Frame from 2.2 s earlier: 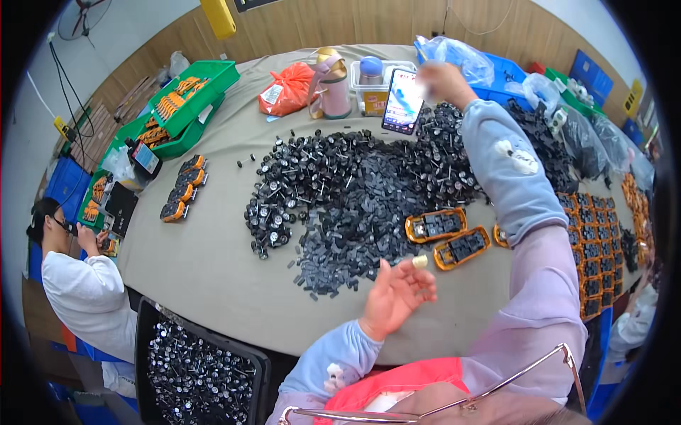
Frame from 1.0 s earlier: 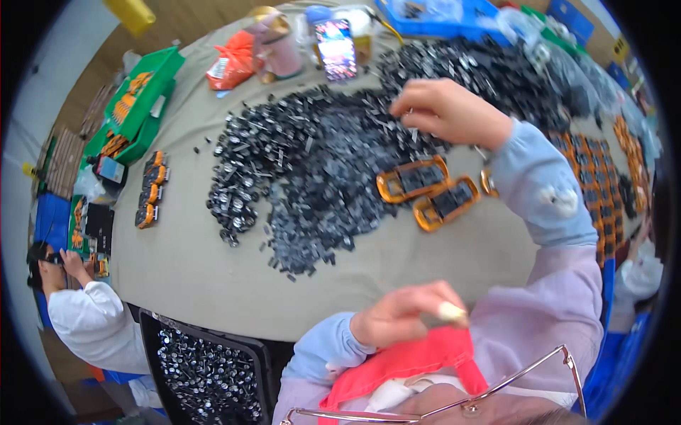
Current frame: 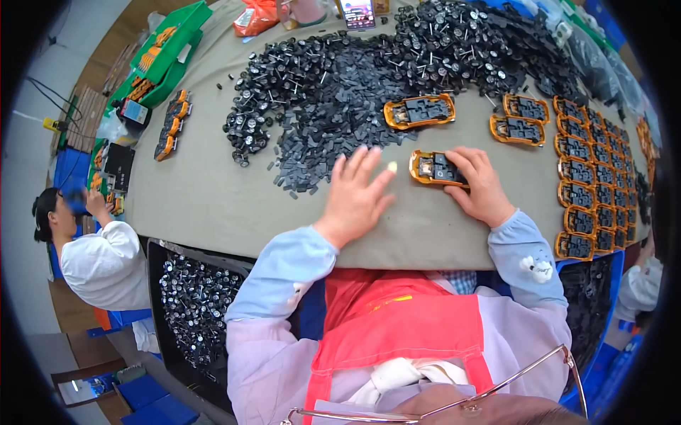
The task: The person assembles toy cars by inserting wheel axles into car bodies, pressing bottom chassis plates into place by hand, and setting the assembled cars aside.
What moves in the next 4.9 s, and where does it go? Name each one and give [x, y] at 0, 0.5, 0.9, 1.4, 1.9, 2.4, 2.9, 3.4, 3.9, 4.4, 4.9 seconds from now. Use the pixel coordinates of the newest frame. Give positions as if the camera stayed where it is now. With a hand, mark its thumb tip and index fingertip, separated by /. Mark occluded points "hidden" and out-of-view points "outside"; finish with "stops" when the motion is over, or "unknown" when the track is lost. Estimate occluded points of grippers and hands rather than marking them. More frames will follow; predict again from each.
orange toy car body: [442, 169] [438, 197] [430, 195] [430, 205] [432, 199] [421, 200] [420, 201] [408, 208] [407, 208] [405, 210] [415, 201]
small gray plastic piece: hidden hidden [345, 180] [355, 210] [364, 223] [369, 219] [367, 218] hidden hidden hidden hidden
left hand: [387, 197]/[393, 171] [329, 192]/[329, 181] [340, 188]/[339, 180] [354, 210]/[349, 211] [348, 226]/[339, 231] [363, 232]/[358, 230] [361, 224]/[361, 222] [371, 227]/[385, 218] [368, 230]/[381, 224] [364, 231]/[374, 227] [263, 152]/[260, 149]
right hand: [457, 193]/[453, 159] [452, 217]/[446, 184] [446, 214]/[437, 181] [444, 224]/[437, 191] [448, 219]/[439, 186] [441, 220]/[429, 186] [440, 220]/[427, 188] [432, 214]/[410, 196] [430, 216]/[407, 199] [427, 211]/[408, 191] [495, 105]/[489, 102]

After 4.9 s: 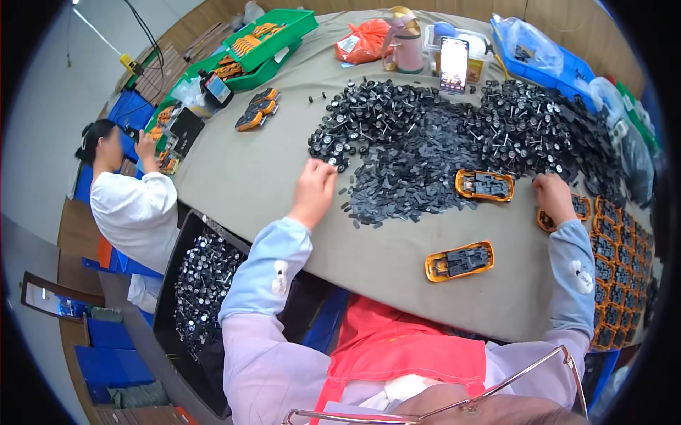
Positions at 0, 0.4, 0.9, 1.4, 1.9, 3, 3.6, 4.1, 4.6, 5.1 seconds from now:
orange toy car body: [460, 261] [460, 261] [460, 261] [451, 263] [454, 263] [442, 257] [446, 252] [446, 252] [446, 252] [442, 256]
black chassis plate: hidden hidden hidden hidden hidden hidden [620, 163] [469, 278] [474, 271] [442, 250]
axle with two black wheels: hidden [531, 220] [492, 238] [487, 247] [474, 257] [454, 259] [465, 254] [465, 254] [465, 254] hidden
axle with two black wheels: hidden hidden [379, 245] [423, 264] [433, 266] [417, 253] [423, 252] [423, 252] [423, 252] hidden
left hand: [336, 176]/[334, 172] [354, 146]/[358, 143] [380, 241]/[387, 235] [430, 281]/[437, 243] [429, 283]/[442, 245] [416, 281]/[426, 236] [413, 254]/[408, 232] [444, 262]/[443, 248] [422, 272]/[415, 232] [421, 272]/[434, 225]
right hand: [544, 192]/[540, 188] [538, 215]/[534, 215] [495, 256]/[493, 250] [490, 264]/[486, 253] [479, 277]/[475, 267] [594, 195]/[593, 181] [626, 169]/[627, 158] [488, 306]/[485, 284] [481, 297]/[492, 277] [456, 276]/[461, 253]

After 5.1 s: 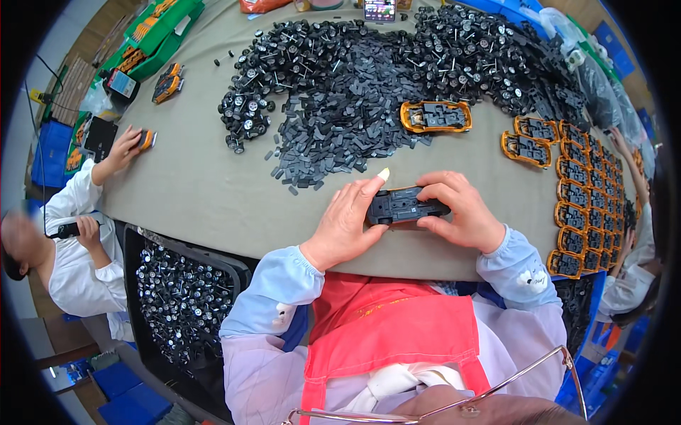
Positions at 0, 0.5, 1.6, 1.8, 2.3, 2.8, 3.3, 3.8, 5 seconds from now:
orange toy car body: [405, 207] [410, 205] [251, 186] [153, 181] [143, 174] stops
orange toy car body: [436, 117] [436, 117] [436, 117] [436, 117] [442, 118] [471, 187] [449, 200] [426, 214] [419, 209]
black chassis plate: [406, 205] [411, 203] [243, 187] [149, 180] [140, 173] stops
left hand: [383, 227]/[387, 172] [393, 226]/[396, 183] [254, 184]/[269, 174] [155, 176]/[159, 171] [211, 163]/[210, 163] [411, 147]/[415, 146] [402, 173]/[410, 169] [382, 231]/[395, 223] [372, 229]/[385, 223]
right hand: [426, 225]/[427, 199] [434, 223]/[433, 176] [406, 204]/[398, 189] [462, 182]/[458, 171] [462, 141]/[457, 104] [480, 210]/[482, 169] [465, 217]/[456, 180] [450, 219]/[429, 193] [443, 214]/[419, 190]

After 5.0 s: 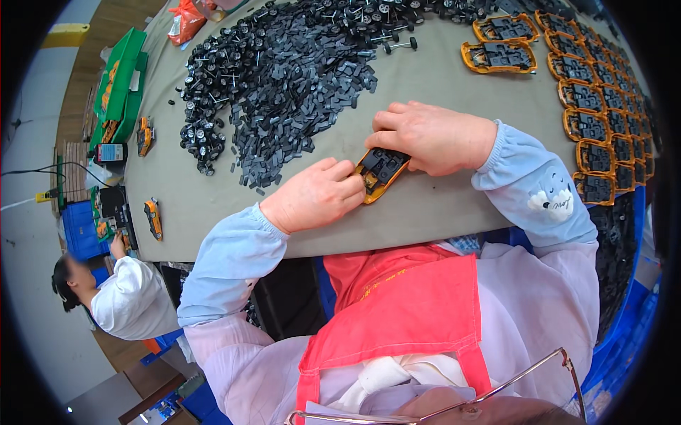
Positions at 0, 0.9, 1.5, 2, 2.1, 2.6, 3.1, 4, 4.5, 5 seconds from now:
axle with two black wheels: [400, 46] [400, 46] [420, 45] [439, 75] [435, 71] [427, 108] [428, 116] [413, 143] [405, 157] [406, 159]
axle with two black wheels: hidden hidden hidden hidden [210, 122] [283, 182] [351, 179] [362, 176] stops
left hand: [344, 204]/[356, 194] [338, 204]/[352, 191] [263, 184]/[261, 180] [217, 133]/[214, 129] [212, 121]/[209, 117] [303, 202]/[295, 184] [370, 195]/[341, 155] [373, 190]/[362, 147] [368, 189]/[354, 146] [371, 194]/[358, 149]
right hand: [418, 165]/[378, 149] [413, 168]/[378, 151] [428, 55]/[420, 44] [445, 91]/[446, 80] [447, 97]/[447, 85] [440, 128]/[438, 117] [440, 136]/[439, 124] [426, 173]/[400, 147] outside outside

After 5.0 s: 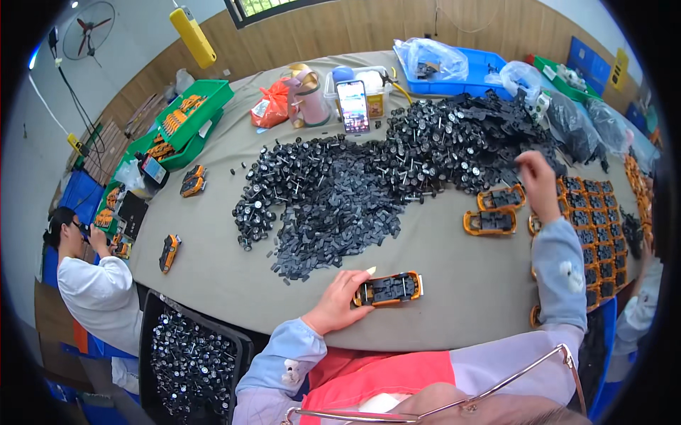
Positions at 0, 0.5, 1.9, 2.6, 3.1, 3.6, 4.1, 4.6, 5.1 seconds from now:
orange toy car body: [387, 289] [376, 290] [385, 291] [383, 293] [339, 289] [172, 272] [172, 228] [171, 220] [171, 220]
orange toy car body: [490, 221] [490, 221] [490, 221] [490, 221] [490, 221] [490, 221] [490, 221] [486, 219] [414, 266]
black chassis plate: [518, 166] [461, 262] [383, 289] [380, 294] [330, 293] [166, 271] [168, 227] [168, 219] [168, 219]
left hand: [371, 308]/[372, 272] [361, 306]/[359, 269] [374, 309]/[377, 296] [369, 295]/[367, 281] [342, 287]/[349, 274] [176, 263]/[181, 261] [176, 222]/[178, 225] [183, 232]/[176, 230] [333, 269]/[336, 256]
right hand: [525, 167]/[522, 162] [468, 280]/[475, 267] [404, 304]/[401, 270] [404, 298]/[403, 286] [374, 295]/[372, 280] [399, 274]/[397, 277] [408, 278]/[404, 281] [493, 233]/[489, 208] [425, 286]/[420, 258]

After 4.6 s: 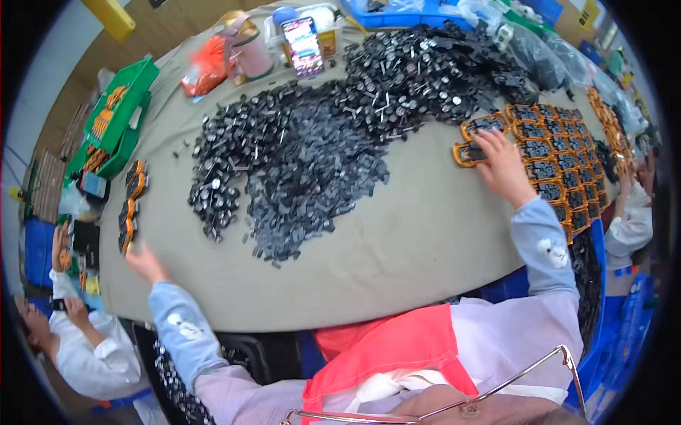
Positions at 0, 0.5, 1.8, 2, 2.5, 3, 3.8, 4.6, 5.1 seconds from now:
orange toy car body: [478, 152] [418, 213] [415, 248] [414, 248] [407, 254] [406, 252] [411, 241] stops
axle with two black wheels: hidden hidden hidden hidden hidden hidden hidden [409, 133] [421, 108]
axle with two black wheels: hidden hidden hidden hidden hidden hidden hidden [214, 190] [207, 202]
small gray plastic piece: hidden hidden [349, 235] [350, 237] [375, 255] hidden hidden hidden hidden
left hand: [144, 243]/[137, 243] [328, 237]/[329, 221] [343, 248]/[343, 241] [342, 242]/[346, 236] [360, 263]/[372, 253] [369, 277]/[382, 268] [327, 262]/[326, 258] [212, 188]/[211, 184] [204, 203]/[206, 192]
right hand: [486, 165]/[480, 141] [432, 232]/[424, 203] [435, 261]/[420, 235] [435, 260]/[419, 235] [430, 262]/[411, 242] [427, 259]/[406, 243] [422, 138]/[419, 130] [421, 135]/[417, 131] [424, 108]/[421, 104]

